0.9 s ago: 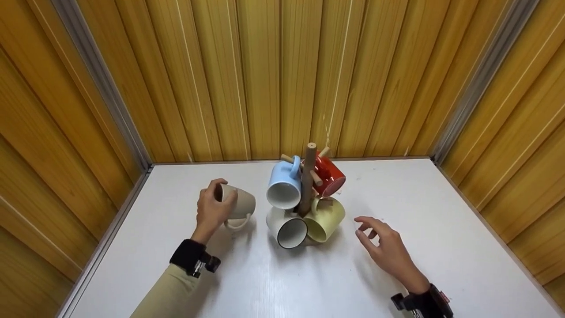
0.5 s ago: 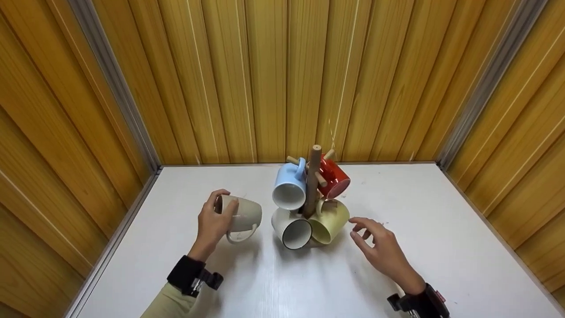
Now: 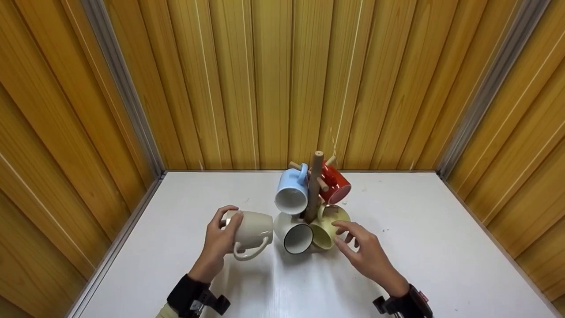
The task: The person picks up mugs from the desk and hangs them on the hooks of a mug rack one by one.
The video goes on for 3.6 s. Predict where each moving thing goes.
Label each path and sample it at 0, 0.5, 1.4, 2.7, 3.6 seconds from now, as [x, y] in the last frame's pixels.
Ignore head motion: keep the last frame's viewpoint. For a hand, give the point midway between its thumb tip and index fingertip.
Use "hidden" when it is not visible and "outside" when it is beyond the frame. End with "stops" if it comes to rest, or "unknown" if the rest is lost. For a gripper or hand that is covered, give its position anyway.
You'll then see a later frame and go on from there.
beige ceramic mug: [251, 231] [272, 236] [308, 242] [317, 236] [332, 221]
left hand: [244, 213] [264, 217] [301, 222] [309, 242] [322, 222]
right hand: [338, 235] [317, 244] [320, 252] [332, 239] [352, 222]

